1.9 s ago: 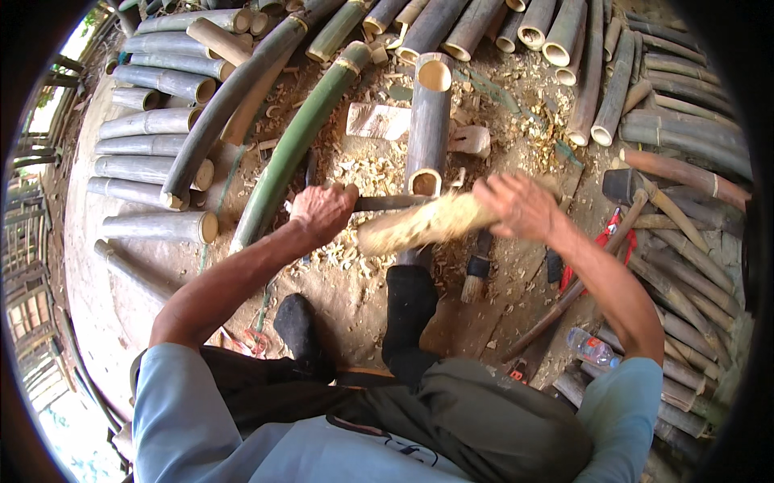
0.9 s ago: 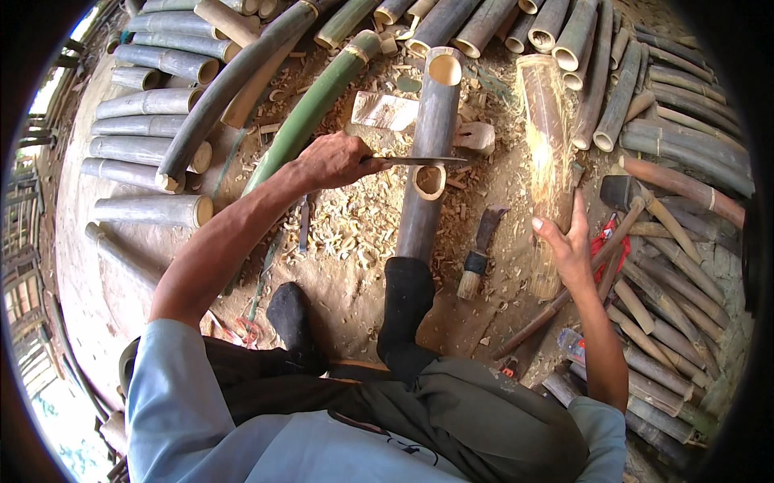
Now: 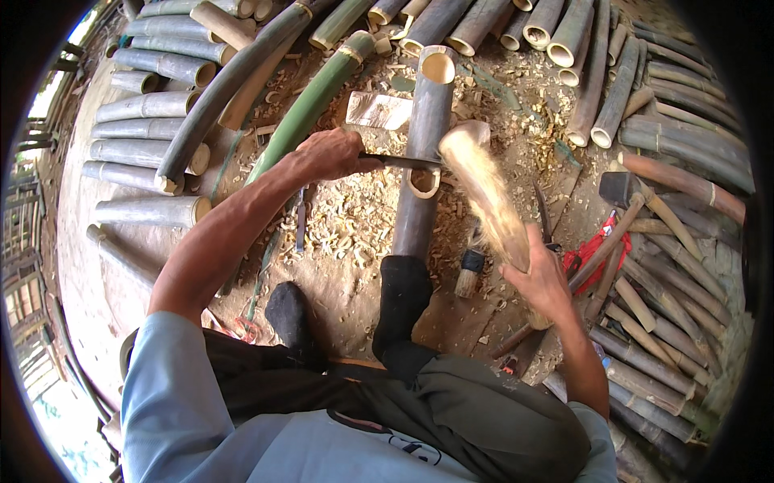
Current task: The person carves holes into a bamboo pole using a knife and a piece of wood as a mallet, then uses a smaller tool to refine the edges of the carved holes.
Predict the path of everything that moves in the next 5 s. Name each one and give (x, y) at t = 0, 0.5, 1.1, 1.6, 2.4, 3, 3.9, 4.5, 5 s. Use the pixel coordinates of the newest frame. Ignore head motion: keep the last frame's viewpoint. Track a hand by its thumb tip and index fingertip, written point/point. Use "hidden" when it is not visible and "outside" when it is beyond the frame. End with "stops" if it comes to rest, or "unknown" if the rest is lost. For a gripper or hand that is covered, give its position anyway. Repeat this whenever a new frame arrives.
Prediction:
long machete with black handle: (382, 158) (382, 158) (380, 160) (369, 159) (362, 154) (355, 199) (378, 184) (244, 129) (244, 132)
frayed wooden mallet log: (498, 220) (531, 206) (502, 237) (496, 165) (426, 150) (444, 128) (477, 214) (462, 277) (421, 299)
left hand: (382, 169)/(345, 164) (380, 167)/(345, 164) (380, 168)/(344, 166) (367, 167)/(339, 166) (361, 163)/(324, 163) (343, 206)/(335, 187) (358, 184)/(352, 183) (248, 155)/(229, 139) (228, 130)/(218, 119)
right hand: (508, 267)/(523, 230) (518, 259)/(543, 222) (497, 280)/(519, 239) (504, 230)/(521, 190) (454, 201)/(466, 163) (458, 184)/(477, 123) (507, 227)/(498, 192) (472, 322)/(489, 286) (467, 336)/(486, 318)

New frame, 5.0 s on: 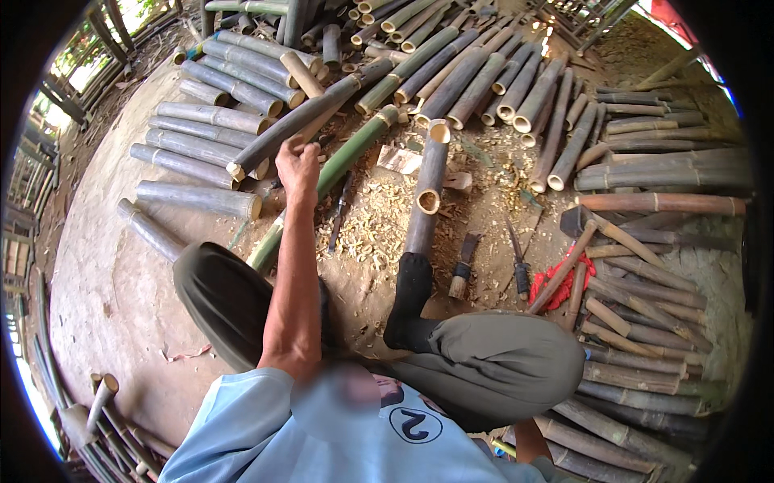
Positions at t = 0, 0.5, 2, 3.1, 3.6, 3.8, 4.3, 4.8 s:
frayed wooden mallet log: (424, 292) (397, 315) (367, 309) stops
short carving knife with black-wrapped wooden handle: (463, 268) (463, 268) (463, 268) hidden (469, 232) (454, 238) (412, 253) (384, 236)
left hand: (316, 144)/(304, 138) (170, 170)/(180, 154) (138, 243)/(140, 223) (469, 262)/(495, 243) (475, 229)/(462, 181) (472, 256)/(482, 203) (399, 268)/(400, 237) (365, 221)/(363, 219)
right hand: (459, 338)/(474, 321) (433, 316)/(444, 301) (453, 209)/(456, 213) (461, 245)/(465, 245) (467, 230)/(457, 223) (461, 259)/(457, 242) (429, 233)/(409, 238) (414, 240)/(402, 239)

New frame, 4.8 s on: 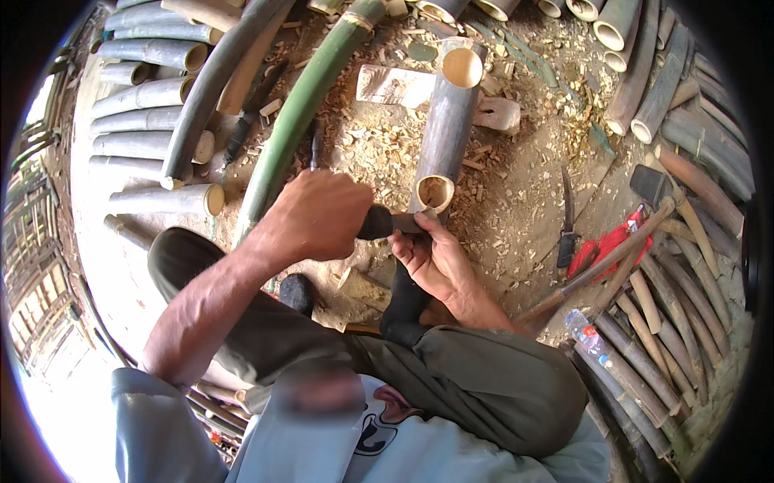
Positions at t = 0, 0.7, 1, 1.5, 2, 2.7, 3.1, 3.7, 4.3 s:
short carving knife with black-wrapped wooden handle: (376, 222) (369, 243) (394, 216) (385, 235) (377, 252) (393, 206) (424, 275) (496, 200) (493, 221)
left hand: (339, 226)/(338, 218) (373, 275)/(357, 254) (364, 218)/(360, 212) (394, 219)/(395, 213) (360, 269)/(349, 260) (361, 205)/(352, 203) (398, 305)/(401, 276) (504, 210)/(558, 171) (513, 236)/(525, 154)
right hand: (424, 219)/(404, 222) (407, 201)/(395, 212) (433, 197)/(413, 197) (443, 195)/(431, 190) (415, 221)/(401, 231) (431, 189)/(411, 188) (431, 238)/(418, 239) (504, 188)/(508, 163) (512, 219)/(501, 195)

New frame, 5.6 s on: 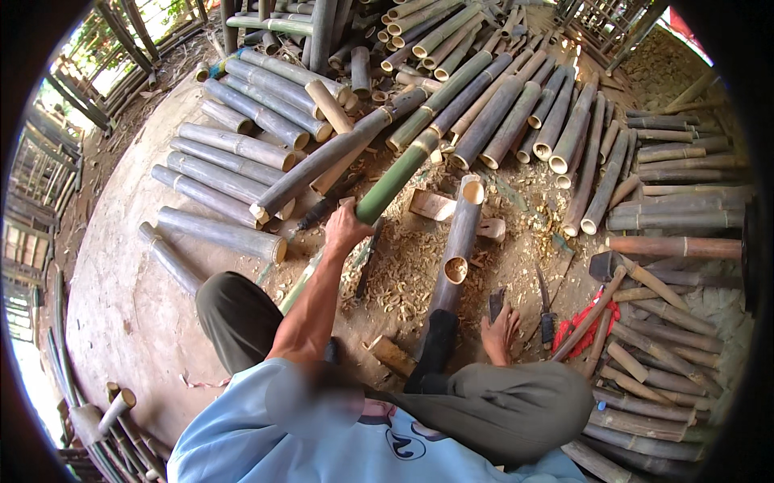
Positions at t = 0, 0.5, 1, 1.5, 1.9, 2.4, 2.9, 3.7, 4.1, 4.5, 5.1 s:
short carving knife with black-wrapped wooden handle: (496, 314) (503, 343) (503, 343) (504, 325) (502, 323) (426, 315) (427, 309) (417, 288) (414, 285) (410, 282) (416, 304)
green bamboo pole: (360, 217) (513, 180) (540, 210) (544, 223) (376, 206) (342, 215) stops
left hand: (372, 230)/(358, 205) (538, 205)/(510, 135) (547, 261)/(565, 218) (555, 259)/(564, 199) (385, 219)/(374, 188) (403, 329)/(406, 310) (408, 315)/(406, 299) (412, 304)/(399, 297) (452, 263)/(452, 261) (393, 300)/(385, 296) (409, 326)/(403, 316)
right hand: (487, 318)/(509, 301) (457, 286)/(459, 256) (471, 275)/(475, 254) (501, 300)/(514, 294) (491, 326)/(504, 315) (457, 297)/(446, 299) (455, 291)/(440, 296) (442, 270)/(432, 276) (463, 268)/(451, 263) (439, 277)/(428, 287) (438, 282)/(430, 294)

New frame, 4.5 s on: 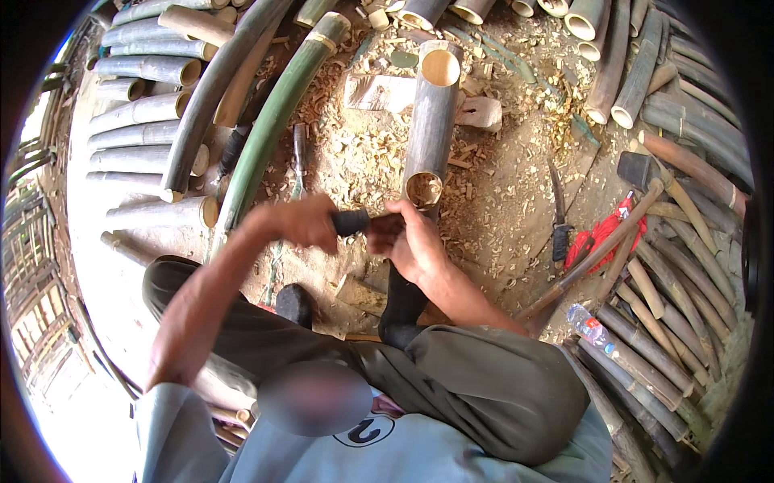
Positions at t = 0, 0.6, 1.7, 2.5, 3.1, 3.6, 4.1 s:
short carving knife with black-wrapped wooden handle: (351, 222) (368, 241) (414, 270) (469, 183) (474, 161) (485, 235) (468, 245)
left hand: (333, 250)/(324, 244) (368, 265)/(360, 249) (387, 315)/(396, 289) (484, 206)/(507, 153) (474, 177)/(476, 109) (489, 254)/(518, 191) (454, 266)/(495, 236)
right hand: (391, 204)/(379, 218) (395, 205)/(387, 220) (409, 234)/(396, 231) (482, 177)/(484, 165) (465, 167)/(468, 145) (480, 231)/(486, 214) (451, 244)/(463, 219)

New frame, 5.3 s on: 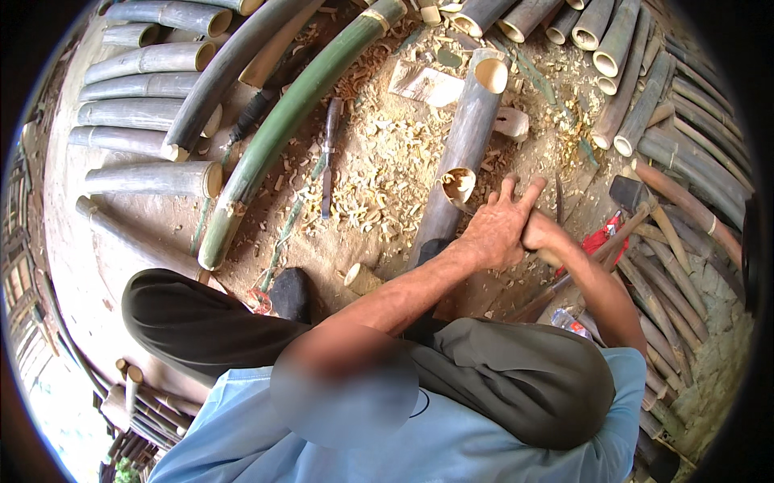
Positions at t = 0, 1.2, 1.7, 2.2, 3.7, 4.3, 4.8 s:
frayed wooden mallet log: (366, 281) (366, 281) (366, 281) hidden (500, 325) (594, 323) (568, 241)
short carving knife with black-wrapped wooden handle: (510, 229) (407, 246) (440, 197) (494, 206) (522, 241) (522, 241) hidden
slim metal chisel: (329, 158) (329, 158) (329, 158) (329, 158) (531, 192) (499, 218) (494, 215)
left hand: (513, 243)/(535, 181) (406, 275)/(392, 257) (409, 225)/(398, 199) (509, 218)/(555, 192) (536, 195)/(537, 181) (510, 230)/(510, 217) (508, 225)/(507, 214)
right hand: (492, 231)/(489, 205) (436, 209)/(423, 223) (457, 188)/(432, 191) (503, 201)/(511, 182) (500, 322)/(504, 311) (534, 336)/(562, 312) (522, 289)/(575, 258)

